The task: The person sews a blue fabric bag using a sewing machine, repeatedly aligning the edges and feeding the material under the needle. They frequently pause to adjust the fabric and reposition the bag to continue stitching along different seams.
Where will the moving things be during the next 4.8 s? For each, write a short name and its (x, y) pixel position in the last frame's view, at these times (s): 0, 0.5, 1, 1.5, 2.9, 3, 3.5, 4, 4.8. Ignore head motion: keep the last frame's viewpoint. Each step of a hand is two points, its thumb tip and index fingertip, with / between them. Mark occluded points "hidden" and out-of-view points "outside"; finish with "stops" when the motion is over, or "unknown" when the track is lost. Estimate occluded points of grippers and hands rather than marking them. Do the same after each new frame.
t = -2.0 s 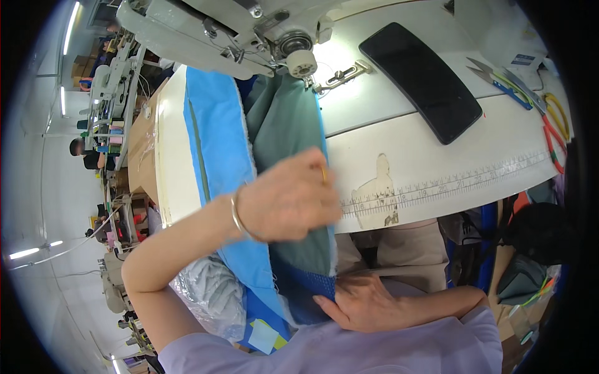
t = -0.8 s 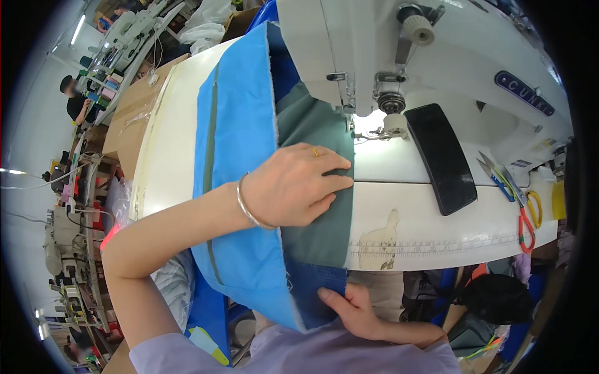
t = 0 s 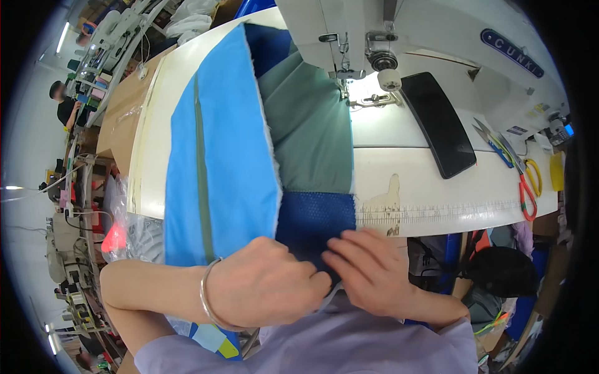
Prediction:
blue and green fabric bag: (257, 159) (262, 164) (260, 140) (264, 121) stops
left hand: (311, 282)/(307, 277) (322, 213)/(347, 192) (320, 174)/(341, 159) (320, 133)/(343, 118) (319, 122)/(336, 98) (315, 121)/(334, 97) (326, 162)/(320, 153) (319, 142)/(312, 123) (310, 167)/(341, 134)
right hand: (338, 275)/(333, 256) (333, 284)/(325, 270) (332, 256)/(321, 239) (329, 235)/(321, 207) (318, 238)/(316, 205) (317, 239)/(315, 206) (324, 244)/(317, 224) (324, 225)/(320, 197) (344, 221)/(346, 209)

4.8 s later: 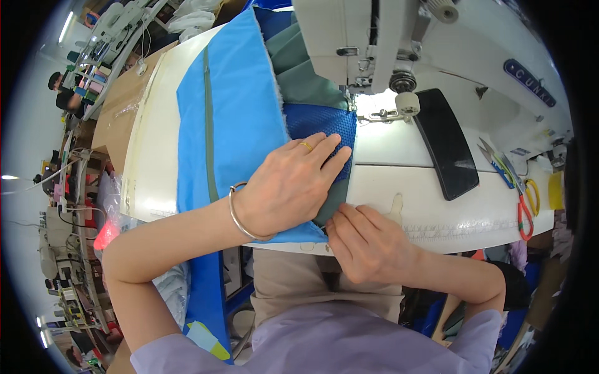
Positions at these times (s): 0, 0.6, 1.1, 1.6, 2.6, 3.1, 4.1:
blue and green fabric bag: (264, 129) (259, 116) (259, 108) (204, 152) (244, 147) (243, 146) (246, 161)
left hand: (311, 181)/(345, 149) (332, 163)/(346, 134) (201, 95)/(203, 109) (122, 235)/(117, 220) (251, 118)/(264, 99) (265, 151)/(301, 109) (317, 207)/(338, 185)
right hand: (343, 238)/(347, 227) (357, 219)/(353, 204) (331, 198)/(337, 176) (300, 260)/(285, 237) (314, 286)/(308, 268) (312, 288)/(308, 271) (330, 301)/(323, 286)

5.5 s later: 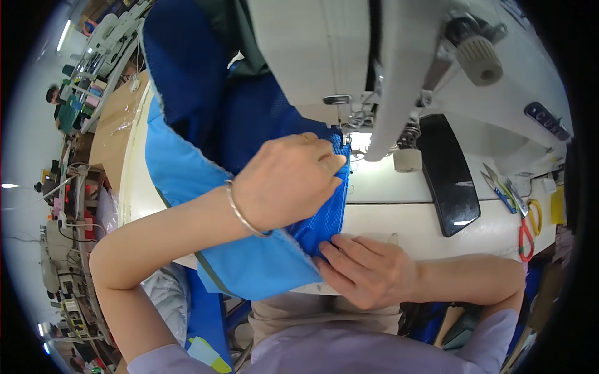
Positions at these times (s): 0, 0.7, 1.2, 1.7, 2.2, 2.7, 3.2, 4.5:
blue and green fabric bag: (243, 154) (246, 159) (246, 163) (259, 178) (257, 176) (243, 167) (248, 150) (248, 143)
left hand: (328, 178)/(336, 160) (318, 171)/(331, 158) (304, 172)/(335, 161) (305, 165)/(326, 158) (314, 167)/(334, 163) (306, 171)/(334, 165) (325, 154)/(339, 149) (319, 143)/(328, 143)
right hand: (335, 277)/(325, 256) (332, 273)/(324, 256) (330, 275)/(327, 253) (324, 276)/(322, 258) (325, 277)/(322, 258) (335, 273)/(328, 254) (341, 254)/(334, 238) (400, 149)/(400, 143)

